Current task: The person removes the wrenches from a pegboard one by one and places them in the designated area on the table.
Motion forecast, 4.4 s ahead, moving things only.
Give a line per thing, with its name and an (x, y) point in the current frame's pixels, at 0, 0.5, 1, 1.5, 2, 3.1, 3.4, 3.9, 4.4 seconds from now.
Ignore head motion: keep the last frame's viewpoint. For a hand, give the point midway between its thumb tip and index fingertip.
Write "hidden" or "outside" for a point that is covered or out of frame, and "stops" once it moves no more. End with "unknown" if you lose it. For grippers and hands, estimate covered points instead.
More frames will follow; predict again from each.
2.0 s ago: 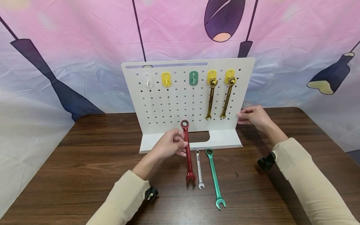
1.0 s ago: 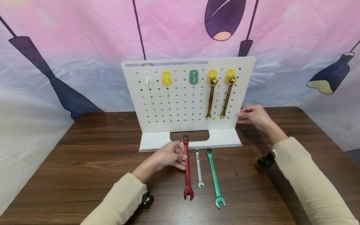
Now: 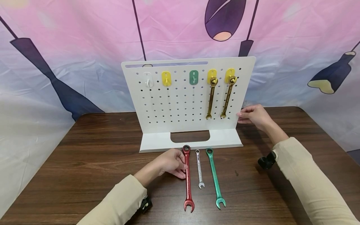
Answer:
left hand: (182, 167) (181, 170) (181, 169) (181, 169) (182, 167) (185, 152) (186, 146) (188, 139) (191, 131)

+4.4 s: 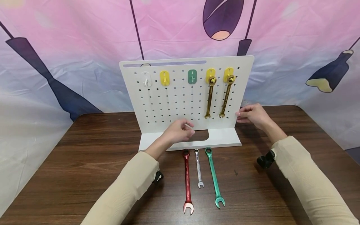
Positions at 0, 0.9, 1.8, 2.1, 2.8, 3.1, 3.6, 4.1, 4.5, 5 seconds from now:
gold wrench: (210, 98) (210, 98) (210, 98) (210, 98) (212, 103) (215, 106) (217, 107) (220, 106) (221, 104) (220, 107)
left hand: (190, 130) (197, 114) (206, 99) (206, 97) (208, 97) (210, 99) (212, 100) (215, 97) (216, 95) (215, 99)

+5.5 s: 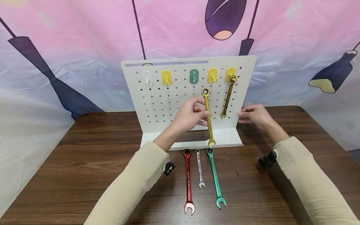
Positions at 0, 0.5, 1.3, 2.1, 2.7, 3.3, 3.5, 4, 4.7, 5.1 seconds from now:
gold wrench: (209, 117) (194, 128) (181, 144) (176, 157) (175, 168) (173, 176) stops
left hand: (204, 109) (189, 119) (175, 136) (171, 148) (169, 159) (168, 166) (168, 168) (167, 168) (167, 167) (168, 164)

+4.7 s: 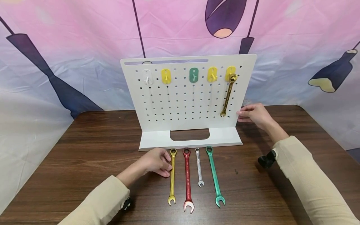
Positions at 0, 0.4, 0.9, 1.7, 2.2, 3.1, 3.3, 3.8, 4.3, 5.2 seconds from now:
gold wrench: (228, 96) (228, 96) (228, 96) (228, 96) (228, 96) (228, 96) (228, 96) (228, 96) (228, 97) (234, 104)
left hand: (166, 165) (167, 163) (168, 153) (182, 135) (190, 124) (213, 107) (216, 106) (221, 99) (225, 97) (231, 101)

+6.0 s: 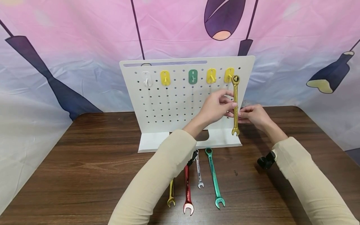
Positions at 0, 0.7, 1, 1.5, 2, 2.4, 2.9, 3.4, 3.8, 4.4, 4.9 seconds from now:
gold wrench: (236, 106) (239, 104) (237, 105) (233, 111) (220, 116) (207, 119) (193, 124) (181, 132) (173, 137) (162, 147) (159, 156)
left hand: (233, 100) (236, 98) (234, 100) (230, 105) (216, 111) (204, 115) (188, 120) (176, 127) (168, 132) (157, 141) (154, 150)

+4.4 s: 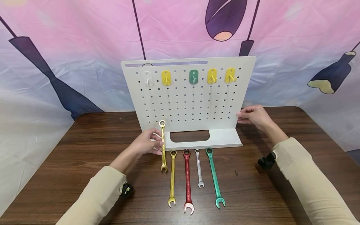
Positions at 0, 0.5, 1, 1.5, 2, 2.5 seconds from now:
gold wrench: (163, 147) (160, 156) (159, 165) (157, 175) (157, 179) (156, 179)
left hand: (158, 141) (155, 150) (154, 159) (153, 168) (153, 172) (150, 169)

